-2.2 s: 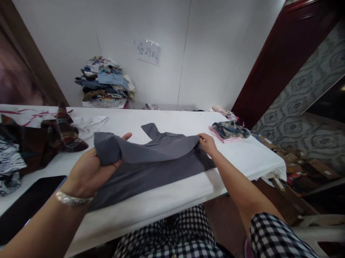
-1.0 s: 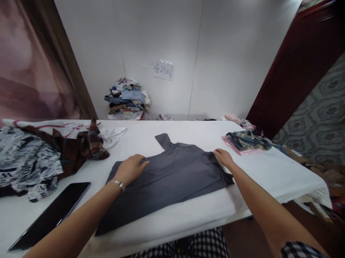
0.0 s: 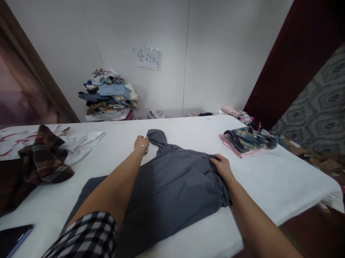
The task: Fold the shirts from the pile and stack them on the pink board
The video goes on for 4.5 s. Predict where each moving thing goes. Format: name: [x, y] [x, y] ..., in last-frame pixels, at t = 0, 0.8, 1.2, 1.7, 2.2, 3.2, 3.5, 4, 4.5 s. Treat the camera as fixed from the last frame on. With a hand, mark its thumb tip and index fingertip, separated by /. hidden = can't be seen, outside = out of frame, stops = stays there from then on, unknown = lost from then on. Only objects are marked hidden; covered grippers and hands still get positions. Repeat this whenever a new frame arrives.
gray long-sleeved shirt: [164, 192] [167, 191] [168, 191] [171, 186] [164, 188] [167, 182] [161, 185] [161, 187] [158, 188]
left hand: [151, 135]/[148, 135] [162, 125]/[159, 125] [178, 145]/[181, 140] [178, 131]/[176, 130] [138, 160]/[138, 158] [106, 209]/[106, 196] [101, 209]/[100, 208] [101, 205]/[100, 204] [92, 206]/[93, 197]
right hand: [210, 158]/[211, 159] [212, 159]/[211, 155] [212, 158]/[210, 154] [216, 159]/[214, 151] [215, 159]/[214, 151] [213, 159]/[213, 151] [198, 176]/[194, 167] [201, 181]/[198, 178] [200, 181]/[196, 174]

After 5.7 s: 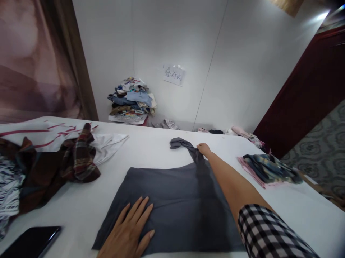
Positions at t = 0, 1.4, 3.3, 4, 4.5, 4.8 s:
gray long-sleeved shirt: [172, 204] [183, 209] [187, 201] [188, 208] [193, 214] [187, 227]
left hand: [151, 230]/[156, 205] [175, 175]/[182, 161] [151, 175]/[155, 175] [142, 190]/[146, 191] [167, 204]/[170, 197] outside/[254, 230]
right hand: [196, 145]/[197, 144] [207, 207]/[193, 205] unknown

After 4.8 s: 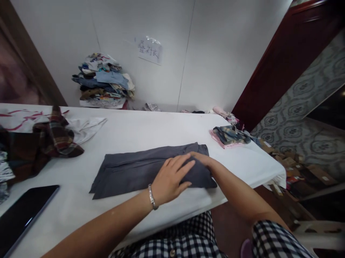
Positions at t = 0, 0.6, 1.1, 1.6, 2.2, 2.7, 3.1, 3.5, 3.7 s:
gray long-sleeved shirt: [154, 169] [155, 172] [157, 170] [169, 163] [157, 168] [156, 169] [158, 166] [162, 170] [163, 171]
left hand: [189, 182]/[195, 164] [201, 208]/[205, 196] [212, 200]/[217, 197] [148, 138]/[153, 137] [95, 157]/[101, 152] unknown

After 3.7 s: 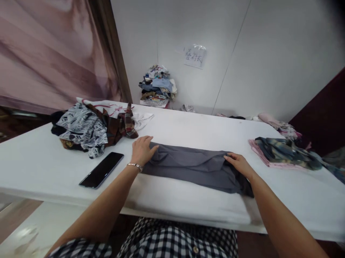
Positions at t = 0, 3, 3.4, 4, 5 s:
gray long-sleeved shirt: [191, 166] [186, 162] [188, 165] [205, 170] [195, 164]
left hand: [158, 146]/[154, 139] [154, 147]/[148, 145] [153, 147]/[148, 146] [192, 146]/[188, 134] [173, 150]/[168, 143]
right hand: [224, 157]/[224, 158] [235, 154]/[233, 149] [205, 158]/[203, 148] [213, 154]/[210, 150] [209, 162]/[204, 158]

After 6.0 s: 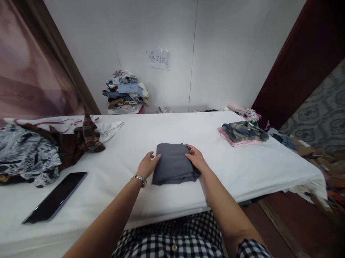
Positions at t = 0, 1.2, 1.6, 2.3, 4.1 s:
gray long-sleeved shirt: [174, 163] [165, 162] [164, 161] [161, 163] [286, 82]
right hand: [186, 153]/[187, 145] [183, 153]/[193, 150] unknown

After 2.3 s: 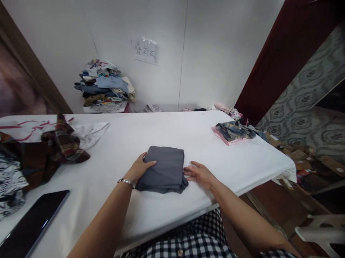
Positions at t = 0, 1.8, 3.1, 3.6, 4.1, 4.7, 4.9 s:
gray long-sleeved shirt: [163, 168] outside [268, 111] [221, 140] stops
red and brown plaid shirt: [65, 142] [65, 142] [65, 142] [65, 142] [65, 142] [57, 147] [56, 148]
right hand: [188, 167]/[190, 162] [250, 114]/[260, 109] [241, 127]/[244, 122] unknown

